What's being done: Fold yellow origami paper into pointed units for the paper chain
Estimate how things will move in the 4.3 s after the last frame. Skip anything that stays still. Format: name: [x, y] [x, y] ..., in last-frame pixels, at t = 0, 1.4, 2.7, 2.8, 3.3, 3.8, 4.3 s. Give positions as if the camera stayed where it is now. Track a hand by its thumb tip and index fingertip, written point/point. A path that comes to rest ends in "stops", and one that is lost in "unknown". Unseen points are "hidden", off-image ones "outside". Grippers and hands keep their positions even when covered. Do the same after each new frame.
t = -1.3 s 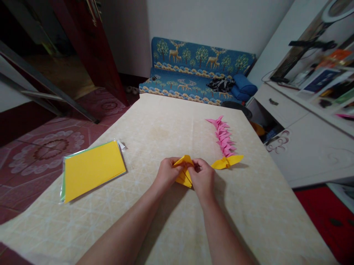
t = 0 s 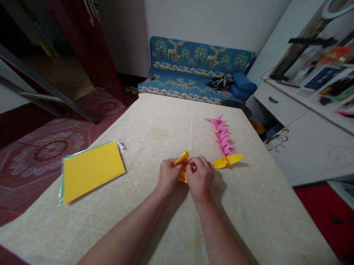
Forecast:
partly folded yellow origami paper: [182, 167] [178, 166] [180, 185] stops
left hand: [186, 163]/[188, 166] [185, 159]/[184, 162] [187, 180]/[182, 181] [186, 182]/[182, 182] [186, 183]/[183, 184] [186, 182]/[182, 183] [189, 183]/[183, 185]
right hand: [192, 164]/[189, 165] [187, 165]/[182, 171] [191, 175]/[186, 174] [190, 174]/[188, 175] [195, 173]/[192, 174] [194, 171]/[192, 167] [197, 172]/[193, 172]

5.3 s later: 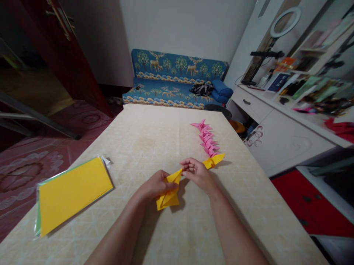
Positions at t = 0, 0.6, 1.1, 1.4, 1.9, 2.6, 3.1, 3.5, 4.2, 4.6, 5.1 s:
partly folded yellow origami paper: [170, 191] [174, 187] [177, 189] [178, 189] [178, 189] [169, 168] [169, 170] [170, 170] [163, 165] stops
left hand: [177, 186]/[173, 190] [181, 178]/[176, 185] [183, 180]/[178, 186] [185, 182]/[180, 187] [186, 183]/[181, 189] [171, 163]/[172, 169] [169, 162]/[173, 168] [173, 166]/[175, 166] [165, 161]/[164, 161] stops
right hand: [184, 174]/[181, 166] [181, 169]/[179, 172] [181, 168]/[181, 171] [184, 165]/[183, 171] [191, 162]/[187, 169] [174, 174]/[178, 165] [179, 170]/[176, 168] [180, 170]/[176, 169] [177, 172]/[177, 172] stops

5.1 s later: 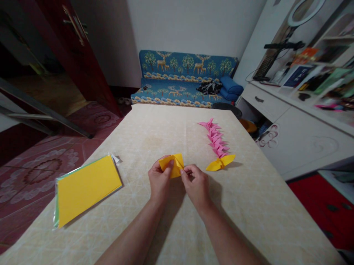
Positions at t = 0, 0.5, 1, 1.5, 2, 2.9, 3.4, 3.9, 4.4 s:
partly folded yellow origami paper: [173, 165] [171, 163] [172, 164] [173, 164] [171, 164] [172, 168] [170, 168] [176, 164] [183, 178]
left hand: [174, 162]/[171, 158] [178, 163]/[175, 159] [177, 163]/[173, 158] [181, 166]/[176, 160] [178, 164]/[174, 161] [174, 161]/[171, 157] [175, 161]/[169, 156] [175, 162]/[169, 153] [179, 161]/[181, 161]
right hand: [184, 171]/[183, 173] [183, 173]/[181, 173] [184, 172]/[183, 173] [186, 170]/[186, 169] [184, 170]/[182, 171] [185, 171]/[182, 170] [185, 172]/[184, 171] [183, 168]/[182, 165] [188, 172]/[188, 172]

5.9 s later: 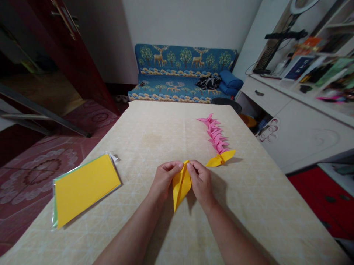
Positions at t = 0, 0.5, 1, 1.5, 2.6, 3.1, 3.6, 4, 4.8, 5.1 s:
partly folded yellow origami paper: [181, 183] [183, 183] [184, 185] [183, 186] [185, 189] [184, 190] [179, 173] [185, 168] [187, 167] [182, 171]
right hand: [189, 165]/[186, 170] [189, 166]/[188, 167] [189, 167]/[184, 170] [189, 166]/[186, 171] [185, 169]/[185, 171] [189, 169]/[184, 170] [187, 166]/[186, 170] [191, 164]/[192, 168] [195, 163]/[193, 166] [186, 170]/[186, 163]

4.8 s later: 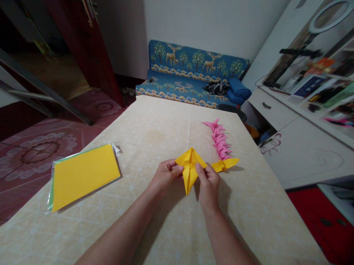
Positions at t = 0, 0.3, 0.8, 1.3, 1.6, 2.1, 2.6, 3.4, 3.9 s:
partly folded yellow origami paper: [190, 169] [184, 172] [182, 178] [189, 167] [187, 170] [186, 170] [185, 173] [183, 172] [179, 168]
left hand: [187, 167]/[187, 167] [184, 165]/[183, 166] [183, 167]/[183, 167] [188, 169]/[188, 160] [187, 167]/[188, 164] [187, 169]/[188, 163] [183, 163]/[185, 162] [183, 161]/[183, 159] [181, 161]/[177, 154]
right hand: [198, 165]/[195, 168] [188, 172]/[189, 164] [189, 175]/[188, 168] [196, 166]/[197, 162] [195, 165]/[195, 165] [194, 168]/[193, 167] [193, 167]/[191, 169] [189, 171]/[194, 169] [187, 171]/[192, 169]

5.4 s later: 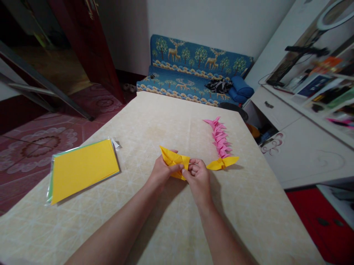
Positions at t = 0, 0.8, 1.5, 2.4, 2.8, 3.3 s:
partly folded yellow origami paper: [176, 163] [180, 173] [182, 174] [187, 164] stops
left hand: [184, 165]/[176, 152] [184, 160]/[182, 163] [178, 154]/[173, 163] [184, 161]/[186, 163] [185, 161]/[188, 168] [189, 165]/[187, 172]
right hand: [183, 169]/[190, 162] [184, 166]/[186, 165] [187, 167]/[187, 168] [194, 163]/[194, 167] [196, 163]/[196, 168] [196, 164]/[197, 170]

